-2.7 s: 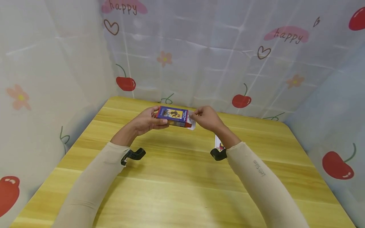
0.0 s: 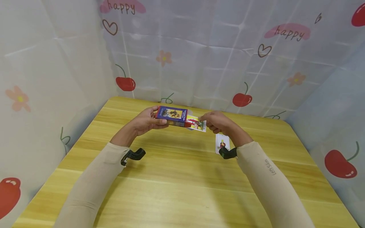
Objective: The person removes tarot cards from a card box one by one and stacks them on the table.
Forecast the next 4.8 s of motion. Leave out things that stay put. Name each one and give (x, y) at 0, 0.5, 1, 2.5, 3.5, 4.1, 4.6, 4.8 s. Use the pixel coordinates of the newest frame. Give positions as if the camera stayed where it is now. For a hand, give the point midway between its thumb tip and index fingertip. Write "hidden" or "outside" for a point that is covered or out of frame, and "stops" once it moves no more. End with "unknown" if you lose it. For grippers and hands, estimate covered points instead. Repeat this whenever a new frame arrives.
yellow tarot card with red-robed figure: (196, 124) (200, 125) (203, 126) (223, 129) (224, 143) stops
right hand: (204, 121) (209, 124) (214, 126) (228, 141) (230, 153) (229, 152) stops

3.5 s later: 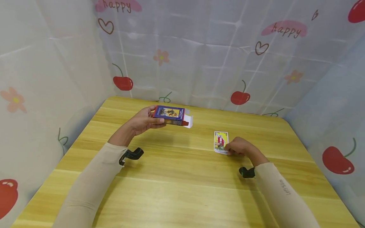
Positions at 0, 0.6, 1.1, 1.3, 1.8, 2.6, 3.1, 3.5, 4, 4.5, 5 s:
right hand: (228, 152) (227, 150) (229, 150) (228, 148) (214, 129) (187, 115) (187, 116) (189, 116) (189, 117) (195, 117) (199, 119)

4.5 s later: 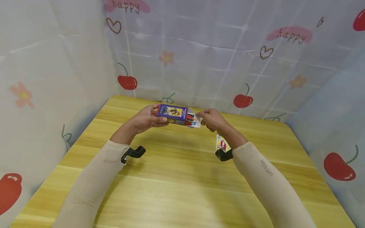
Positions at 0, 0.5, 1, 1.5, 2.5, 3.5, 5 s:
black tarot card with yellow window: (193, 120) (196, 121) (197, 122) (200, 123) (209, 119) (213, 125) (225, 145)
right hand: (199, 118) (203, 120) (203, 122) (207, 121) (217, 129) (218, 135) (230, 155)

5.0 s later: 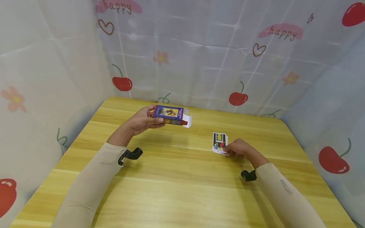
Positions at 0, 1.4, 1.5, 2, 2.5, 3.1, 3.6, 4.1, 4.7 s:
gray tarot card with orange figure: hidden hidden hidden hidden hidden (185, 116) (187, 119) (190, 120) (192, 120)
right hand: (226, 153) (210, 125) (204, 121) (187, 117) (185, 116) (188, 118) (193, 117) (197, 118) (199, 119)

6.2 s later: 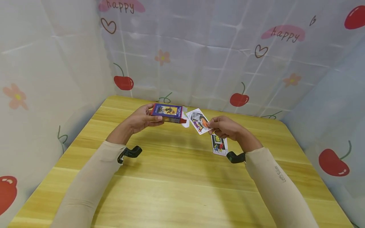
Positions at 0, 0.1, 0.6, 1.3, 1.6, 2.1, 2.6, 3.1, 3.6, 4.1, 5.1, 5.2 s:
gray tarot card with orange figure: (199, 121) (201, 121) (205, 127) (211, 128) (215, 127) (218, 134) (218, 141) (219, 142) stops
right hand: (210, 126) (210, 127) (215, 132) (220, 134) (222, 135) (227, 143) (226, 148) stops

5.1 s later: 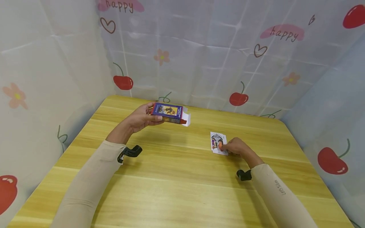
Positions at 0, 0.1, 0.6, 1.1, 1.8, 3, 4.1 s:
right hand: (226, 149) (227, 148) (207, 120) (189, 113) (187, 117) (197, 118) (207, 120)

